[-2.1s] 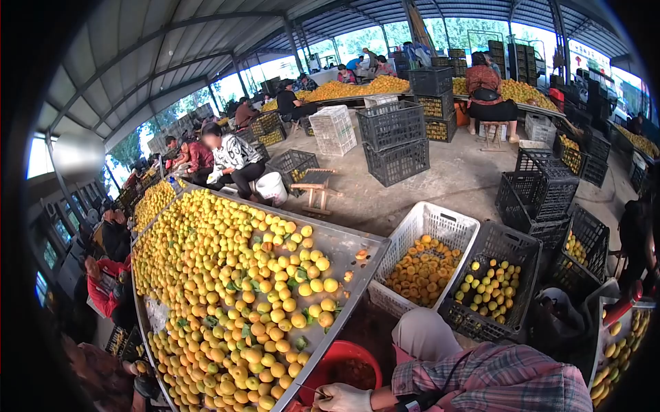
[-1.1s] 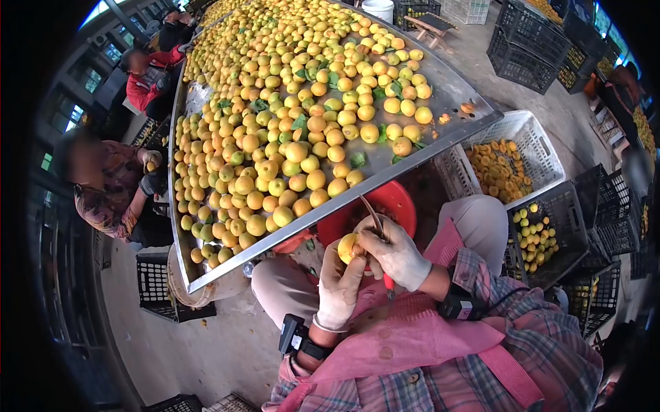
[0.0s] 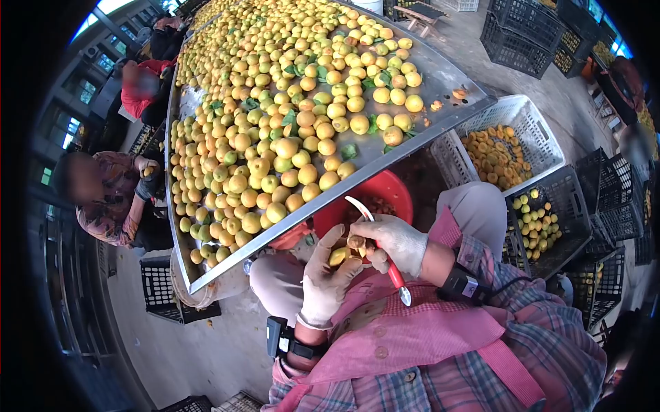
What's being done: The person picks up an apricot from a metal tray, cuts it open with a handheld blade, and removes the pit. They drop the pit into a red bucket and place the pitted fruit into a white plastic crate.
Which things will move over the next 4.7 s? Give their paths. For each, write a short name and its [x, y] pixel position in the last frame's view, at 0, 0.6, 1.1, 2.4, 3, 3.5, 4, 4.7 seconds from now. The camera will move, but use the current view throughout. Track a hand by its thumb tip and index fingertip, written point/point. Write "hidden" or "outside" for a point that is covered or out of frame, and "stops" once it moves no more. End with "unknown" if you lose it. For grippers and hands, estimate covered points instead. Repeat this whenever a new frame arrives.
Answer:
red-handled curved pitting knife: [378, 241] [371, 233] [486, 178] [319, 204] [390, 241] [391, 213] [391, 179] [339, 250]
cut yellow-orange apricot: [343, 254] [340, 244] [473, 148] hidden hidden hidden hidden hidden
yellow apricot: hidden hidden hidden [290, 211] [314, 242] hidden hidden [298, 257]
left hand: [354, 259]/[343, 233] [342, 255]/[330, 231] [330, 245]/[330, 230] [295, 235]/[274, 212] [326, 249]/[312, 226] unknown
right hand: [354, 226]/[356, 241] [347, 245]/[345, 240] [477, 152]/[477, 154] [297, 213]/[290, 194] [382, 231]/[361, 232] unknown

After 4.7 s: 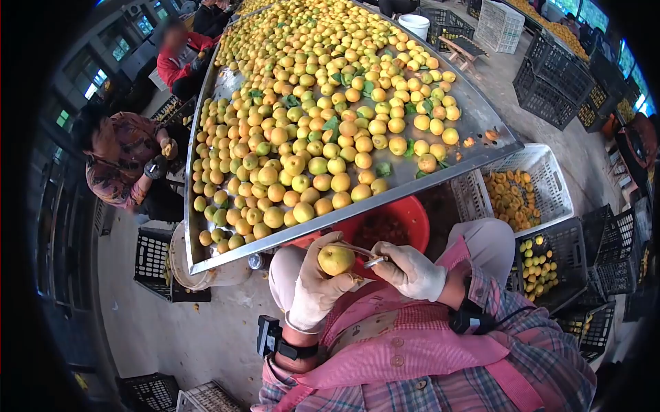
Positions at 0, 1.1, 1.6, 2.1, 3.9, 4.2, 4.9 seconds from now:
red-handled curved pitting knife: [375, 259] [369, 263] [370, 241] [385, 236] [461, 200] [406, 243] [391, 255]
yellow apricot: [336, 259] [361, 281] [356, 261] [345, 247] [354, 246] [359, 245] [365, 249]
left hand: [362, 282]/[338, 236] [382, 298]/[372, 266] [365, 265]/[356, 246] [346, 259]/[348, 234] [356, 266]/[358, 229] [361, 260]/[365, 230] [383, 266]/[375, 237]
right hand: [373, 269]/[375, 261] [370, 274]/[358, 239] [373, 240]/[365, 259] [392, 230]/[381, 250] [453, 210]/[458, 194] [404, 252]/[400, 219] [386, 268]/[385, 226]

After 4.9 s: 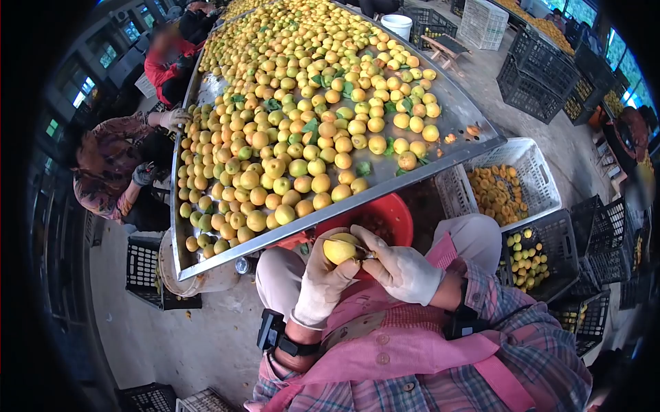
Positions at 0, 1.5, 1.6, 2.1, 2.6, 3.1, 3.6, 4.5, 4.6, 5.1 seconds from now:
red-handled curved pitting knife: [368, 253] [362, 244] [356, 245] [355, 244] [354, 247] [363, 260] [366, 274] [369, 269] [368, 273] [372, 281]
yellow apricot: [341, 248] [336, 235] [330, 236] [329, 235] [327, 240] [343, 254] [346, 272] [349, 267] [350, 271] [353, 276]
left hand: [359, 264]/[352, 235] [352, 245]/[335, 222] [343, 245]/[333, 226] [328, 246]/[330, 227] [343, 248]/[329, 230] [357, 264]/[342, 246] [361, 273]/[355, 260] [366, 271]/[351, 255] [365, 274]/[352, 258] [367, 281]/[355, 261]
right hand: [364, 267]/[361, 225] [356, 254]/[351, 212] [352, 255]/[348, 212] [350, 256]/[346, 217] [351, 258]/[345, 218] [351, 272]/[334, 228] [360, 293]/[330, 257] [355, 289]/[337, 248] [358, 290]/[336, 253] [360, 294]/[339, 261]

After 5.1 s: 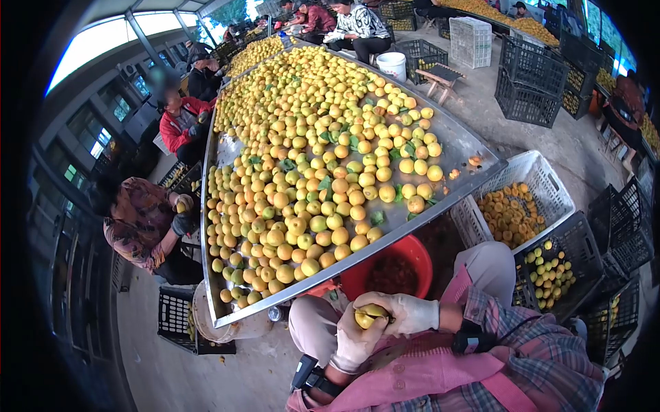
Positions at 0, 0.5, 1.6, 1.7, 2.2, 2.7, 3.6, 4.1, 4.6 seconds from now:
red-handled curved pitting knife: [388, 318] [390, 314] [396, 318] [398, 318] [490, 248] [496, 245] [421, 265] [409, 284] [416, 257]
yellow apricot: [370, 315] [375, 310] [382, 326] [380, 329] [381, 306] [381, 299] [382, 309] [382, 314] [388, 312]
left hand: [383, 319]/[372, 302] [383, 315]/[374, 302] [365, 324]/[385, 339] [362, 324]/[384, 339] [373, 313]/[386, 291] [379, 303]/[385, 283] [401, 314]/[391, 295] [401, 314]/[391, 301] [397, 311]/[397, 303]
right hand: [378, 330]/[357, 304] [383, 324]/[362, 297] [394, 332]/[375, 313] [394, 329]/[376, 311] [476, 231]/[479, 217] [498, 218]/[509, 204] [387, 268]/[395, 281] [375, 286]/[387, 294] [388, 264]/[390, 275]

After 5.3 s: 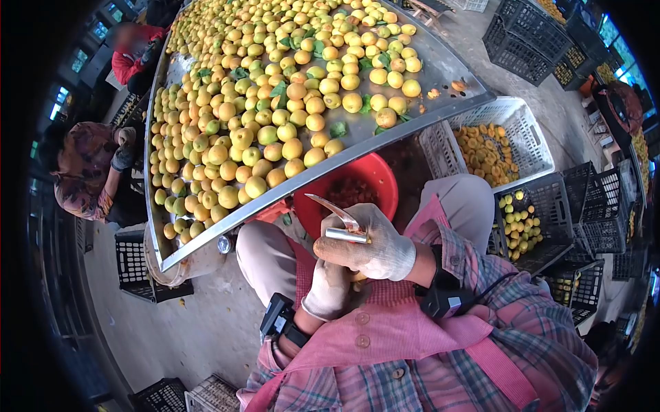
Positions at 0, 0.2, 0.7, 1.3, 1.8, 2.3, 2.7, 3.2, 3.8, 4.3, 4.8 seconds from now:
red-handled curved pitting knife: [353, 232] [365, 207] [357, 174] [382, 166] [358, 223] [361, 237] [350, 211] [343, 211] [345, 202] [406, 185] [432, 146]
yellow apricot: [357, 276] [359, 270] [356, 260] [346, 256] [352, 273] [347, 274] [326, 235] [325, 225] [324, 224] [387, 195] hidden
left hand: [357, 284]/[356, 254] [359, 272]/[356, 250] [327, 234]/[352, 239] [314, 236]/[342, 233] [358, 267]/[352, 246] [363, 264]/[358, 242] [297, 230]/[326, 217] [327, 230]/[309, 206] [304, 219]/[311, 206] [330, 222]/[336, 211] [325, 222]/[334, 214]
right hand: [316, 249]/[333, 255] [327, 226]/[342, 239] [328, 184]/[333, 202] [354, 159]/[362, 201] [318, 251]/[313, 237] [316, 246]/[336, 254] [330, 215]/[331, 215] [331, 228]/[325, 222] [339, 214]/[336, 202] [394, 195]/[386, 197] [415, 144]/[407, 140]

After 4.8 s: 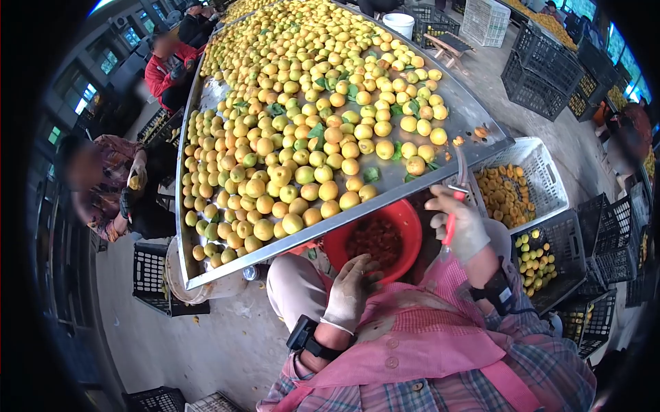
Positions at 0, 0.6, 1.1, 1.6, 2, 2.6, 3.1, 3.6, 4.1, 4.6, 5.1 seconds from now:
red-handled curved pitting knife: [458, 197] [301, 209] [308, 197] [344, 237] [343, 257] [349, 265] [354, 260] stops
orange-yellow apricot: [311, 216] [308, 214] [304, 212] [313, 258] [320, 259] [325, 263] [328, 257] [334, 264] [335, 266] [332, 259] [331, 258]
left hand: [360, 262]/[367, 254] [335, 273]/[337, 266] [308, 266]/[313, 255] [305, 267]/[314, 244] [302, 268]/[322, 247] [322, 274]/[326, 246] [336, 268]/[335, 243] [347, 275]/[336, 246] [350, 275]/[333, 247] [347, 270]/[323, 246] [349, 268]/[321, 244]
right hand: [443, 196]/[437, 190] [307, 214]/[307, 204] [301, 221]/[307, 204] [338, 246]/[328, 238] [342, 265]/[332, 245] [349, 274]/[340, 244] [355, 272]/[345, 234] [360, 278]/[346, 240] [361, 279]/[348, 240] [355, 275]/[345, 233] [357, 274]/[346, 234]

